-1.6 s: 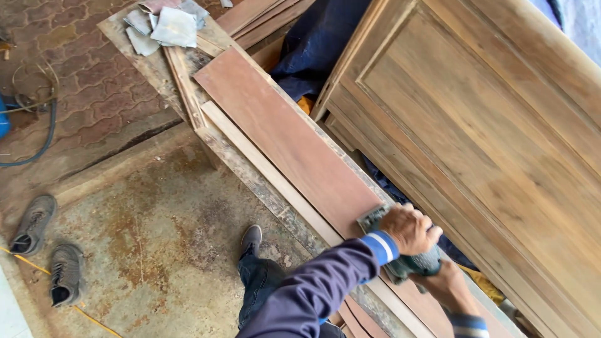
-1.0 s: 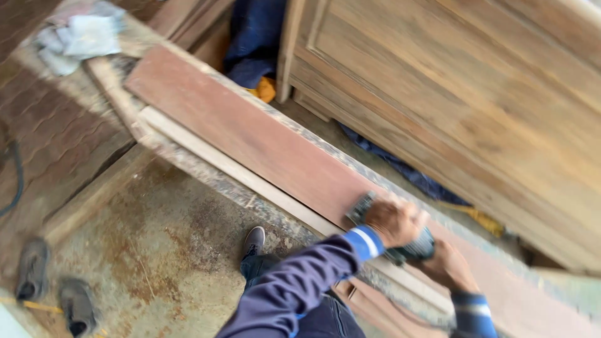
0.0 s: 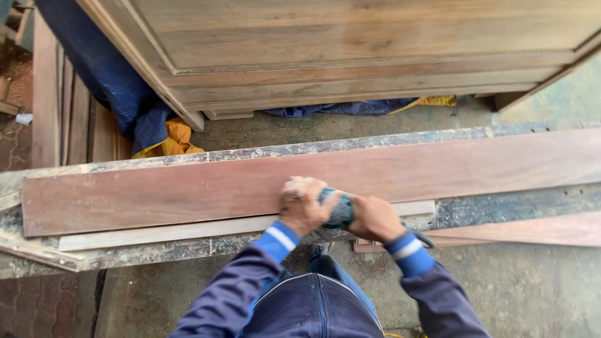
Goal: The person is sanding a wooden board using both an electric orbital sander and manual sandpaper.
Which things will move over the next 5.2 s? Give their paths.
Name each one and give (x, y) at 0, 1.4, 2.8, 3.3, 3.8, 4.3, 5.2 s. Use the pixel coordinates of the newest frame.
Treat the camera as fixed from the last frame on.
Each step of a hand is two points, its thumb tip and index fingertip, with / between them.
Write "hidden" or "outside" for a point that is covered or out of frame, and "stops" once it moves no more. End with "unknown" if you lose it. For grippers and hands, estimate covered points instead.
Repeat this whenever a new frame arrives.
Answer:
teal electric orbital sander: (329, 207) (392, 177) (188, 166) (307, 174) (407, 178) (355, 185) (449, 180)
left hand: (339, 194)/(323, 192) (407, 152)/(392, 157) (165, 144)/(164, 151) (293, 153)/(284, 144) (270, 192)/(266, 163) (271, 196)/(275, 167) (271, 194)/(276, 165)
right hand: (351, 220)/(350, 206) (410, 197)/(417, 186) (210, 174)/(214, 162) (323, 194)/(332, 180) (407, 202)/(418, 203) (349, 213)/(365, 211) (433, 200)/(441, 203)

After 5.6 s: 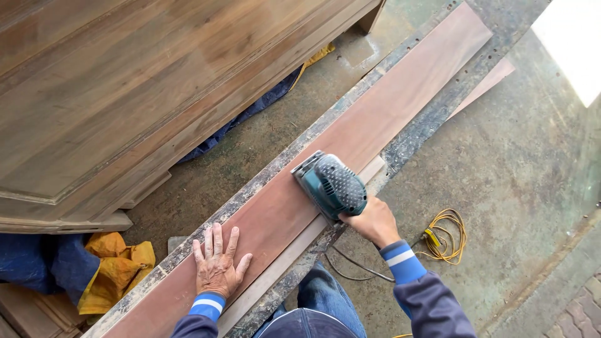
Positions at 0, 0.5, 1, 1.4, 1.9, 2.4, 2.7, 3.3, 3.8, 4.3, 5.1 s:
teal electric orbital sander: (331, 186) (380, 137) (408, 98) (416, 94) (384, 117) (437, 72) (471, 37) (472, 50) (432, 71) (476, 19) (451, 56)
left hand: (250, 255)/(235, 227) (249, 258)/(235, 230) (249, 260)/(235, 232) (248, 260)/(233, 233) (339, 164)/(324, 141) (365, 130)/(344, 113) (361, 134)/(340, 116) (358, 139)/(337, 121) stops
right hand: (343, 213)/(358, 201) (385, 162)/(395, 158) (413, 117)/(420, 117) (421, 113)/(428, 113) (398, 140)/(408, 129) (448, 91)/(455, 90) (477, 56)/(485, 56) (486, 67)/(489, 62) (455, 84)/(454, 74) (485, 35)/(493, 36) (468, 72)/(472, 66)

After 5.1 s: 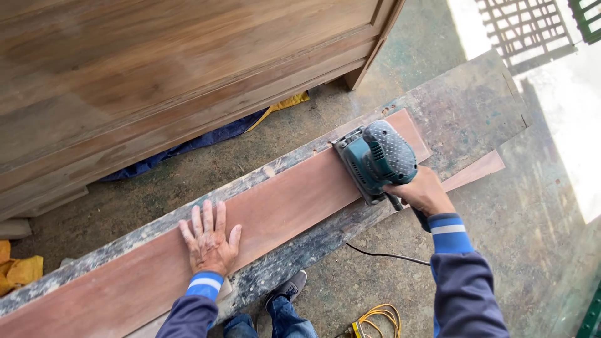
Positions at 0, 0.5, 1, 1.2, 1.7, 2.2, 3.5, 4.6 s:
teal electric orbital sander: (376, 161) (288, 231) (216, 258) (226, 248) (289, 206) (276, 203) (479, 218) (170, 276)
left hand: (239, 227)/(219, 202) (201, 251)/(181, 225) (163, 262)/(141, 239) (162, 263)/(139, 241) (161, 268)/(137, 246) (157, 274)/(134, 251) (160, 270)/(136, 249) (166, 271)/(134, 248)
right hand: (387, 188)/(397, 181) (320, 238)/(332, 226) (257, 271)/(271, 248) (276, 253)/(292, 232) (338, 209)/(353, 211) (314, 218)/(326, 198) (493, 227)/(498, 226) (267, 258)/(287, 244)

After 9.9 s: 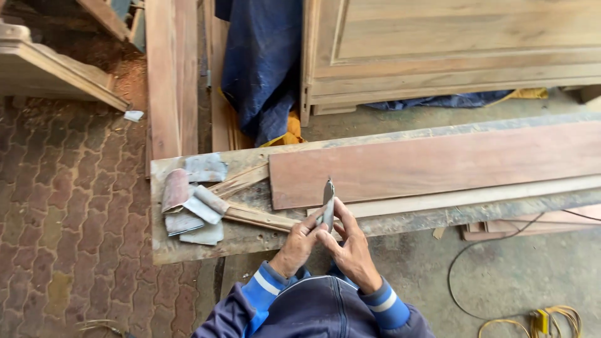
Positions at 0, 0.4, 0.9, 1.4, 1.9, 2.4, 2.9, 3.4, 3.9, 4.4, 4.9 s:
folded pale gray sandpaper square: (328, 202) (338, 177) (314, 178) (312, 179) (310, 180) (311, 181) (313, 182) (310, 182) (307, 180) (293, 189) (285, 191)
worn gray sandpaper piece: (330, 205) (398, 190) (411, 176) (445, 154) (396, 173) (415, 162) (406, 162) (428, 161) (444, 174) (486, 172) (466, 149)
left hand: (323, 224)/(333, 211) (335, 197)/(333, 179) (333, 193)/(322, 171) (332, 188)/(320, 166) (330, 191)/(321, 167) (331, 193)/(322, 169) (332, 193)/(324, 170) (330, 194)/(322, 171) (327, 192)/(320, 169) (303, 205)/(304, 180) (292, 209)/(296, 181)
right hand: (322, 233)/(334, 199) (413, 190)/(403, 184) (417, 188)/(439, 166) (445, 174)/(448, 168) (397, 201)/(389, 170) (415, 183)/(415, 153) (407, 182)/(406, 152) (428, 182)/(429, 154) (443, 195)/(438, 168) (460, 190)/(462, 165) (439, 165)/(442, 145)

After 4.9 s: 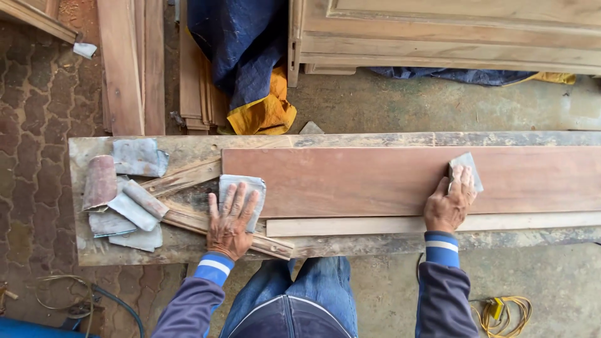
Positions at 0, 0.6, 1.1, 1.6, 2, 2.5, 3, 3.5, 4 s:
folded pale gray sandpaper square: (241, 201) (238, 200) (243, 202) (244, 203) (243, 205) (350, 174) (305, 180) (290, 172) (309, 165)
worn gray sandpaper piece: (465, 174) (429, 172) (409, 166) (411, 164) (322, 194) (550, 181) (558, 161) stops
left hand: (249, 221)/(254, 191) (248, 223)/(252, 191) (249, 225)/(254, 192) (250, 226)/(255, 192) (253, 226)/(255, 196) (377, 189)/(361, 163) (335, 178)/(316, 165) (329, 168)/(309, 154) (337, 161)/(318, 149)
right hand: (429, 185)/(438, 165) (399, 185)/(404, 165) (378, 183)/(382, 158) (385, 182)/(387, 159) (327, 216)/(320, 185) (526, 185)/(536, 175) (535, 172)/(547, 156) stops

